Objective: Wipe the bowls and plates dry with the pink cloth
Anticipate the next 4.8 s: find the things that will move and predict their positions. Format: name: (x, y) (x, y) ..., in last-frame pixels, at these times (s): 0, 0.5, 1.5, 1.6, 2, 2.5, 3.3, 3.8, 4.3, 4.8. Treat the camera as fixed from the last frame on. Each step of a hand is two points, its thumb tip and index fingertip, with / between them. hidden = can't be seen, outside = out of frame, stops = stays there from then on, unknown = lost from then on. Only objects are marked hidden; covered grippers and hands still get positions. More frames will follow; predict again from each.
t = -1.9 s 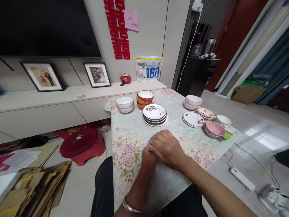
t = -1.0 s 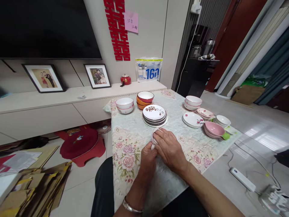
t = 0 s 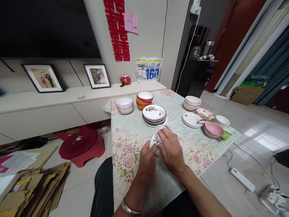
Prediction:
white bowl with red rim and foot: (156, 142) (164, 143) (162, 144) (161, 144) (163, 141) (162, 141) (158, 141) (159, 139) stops
pink cloth: (160, 130) (177, 153) (177, 153) (176, 151) (180, 146) (170, 150) (155, 156) (158, 154) (159, 154) (160, 151)
left hand: (158, 144)/(158, 142) (158, 145)/(159, 143) (147, 140)/(152, 137) (145, 138)/(152, 136) (147, 139)/(153, 134) (154, 145)/(152, 133) (150, 140)/(147, 134) (153, 142)/(146, 134) stops
right hand: (161, 143)/(158, 131) (175, 130)/(170, 127) (175, 134)/(167, 135) (175, 138)/(170, 135) (172, 141)/(168, 133) unknown

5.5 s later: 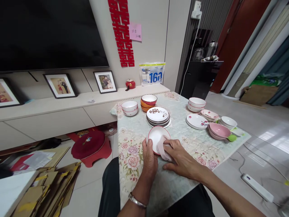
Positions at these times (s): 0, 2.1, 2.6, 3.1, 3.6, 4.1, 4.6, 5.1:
right hand: (166, 165)/(162, 152) (166, 155)/(159, 149) (166, 150)/(163, 151) (169, 146)/(163, 147) (169, 147)/(163, 148) (167, 148)/(162, 150) (167, 149)/(162, 150) (166, 150)/(161, 152)

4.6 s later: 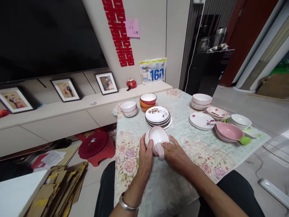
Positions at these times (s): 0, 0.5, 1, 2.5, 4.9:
white bowl with red rim and foot: (157, 139) (157, 139) (157, 139) (159, 139) (164, 145)
pink cloth: (160, 151) (159, 153) (158, 156) (156, 154) (169, 129)
right hand: (166, 154)/(161, 155) (166, 154)/(160, 156) (162, 156)/(163, 162) (155, 152)/(155, 154) (170, 138)/(164, 131)

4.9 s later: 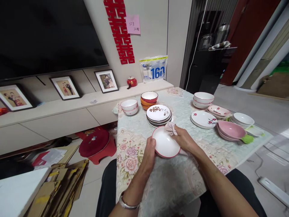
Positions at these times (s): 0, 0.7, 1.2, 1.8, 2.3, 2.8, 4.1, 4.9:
white bowl with red rim and foot: (166, 143) (169, 145) (159, 145) (160, 146) (164, 148) (168, 143) (159, 136) (173, 143)
pink cloth: (171, 128) (169, 130) (162, 133) (163, 133) (165, 134) (172, 127) (163, 141) (176, 126)
right hand: (172, 136)/(165, 129) (176, 125)/(166, 130) (163, 138)/(160, 130) (165, 138)/(160, 133) (166, 137)/(163, 135) (173, 130)/(168, 128) (163, 143)/(158, 140) (178, 126)/(175, 127)

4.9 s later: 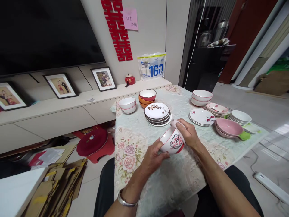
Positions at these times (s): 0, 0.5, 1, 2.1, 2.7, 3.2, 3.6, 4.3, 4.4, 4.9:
white bowl with red rim and foot: (172, 141) (165, 144) (157, 146) hidden (171, 141) (170, 142) stops
pink cloth: (174, 124) (164, 129) (155, 142) (154, 139) (174, 128) (156, 141) (172, 125) (172, 124) (171, 124) (168, 127)
left hand: (170, 154)/(170, 147) (168, 153)/(166, 148) (167, 150)/(164, 149) unknown
right hand: (177, 124)/(173, 125) (166, 133)/(160, 130) (157, 143)/(152, 138) (157, 143)/(151, 137) (175, 129)/(170, 128) (161, 141)/(155, 136) (174, 123)/(168, 123) (175, 122)/(168, 123) (173, 126)/(166, 124) (170, 128)/(165, 127)

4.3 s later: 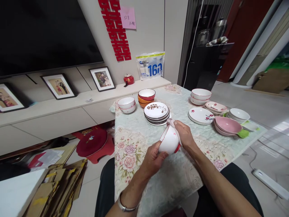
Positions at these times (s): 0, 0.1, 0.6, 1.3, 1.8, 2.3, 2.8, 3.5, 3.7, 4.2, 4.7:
white bowl with red rim and foot: (169, 140) (168, 141) (169, 142) (162, 146) (166, 140) (159, 137) (161, 148) (159, 143) (158, 143) (156, 131) (169, 145)
pink cloth: (172, 124) (171, 123) (168, 126) (160, 136) (170, 123) (162, 128) (161, 130) (158, 133) (158, 133) (152, 139) (165, 134)
left hand: (169, 151)/(168, 148) (169, 150)/(168, 148) (169, 151)/(169, 149) (170, 152)/(168, 150) (169, 151)/(167, 143) (164, 146)/(163, 136) (170, 153)/(169, 154) (168, 148)/(165, 147) (167, 148)/(165, 147) (162, 145)/(161, 137) (172, 156)/(172, 151)
right hand: (174, 122)/(167, 122) (172, 125)/(166, 123) (170, 127)/(164, 126) (162, 136)/(158, 133) (172, 123)/(166, 121) (166, 130)/(160, 123) (161, 139)/(156, 137) (163, 135)/(157, 128) (161, 137)/(156, 131) (156, 143)/(150, 135) (168, 134)/(162, 130)

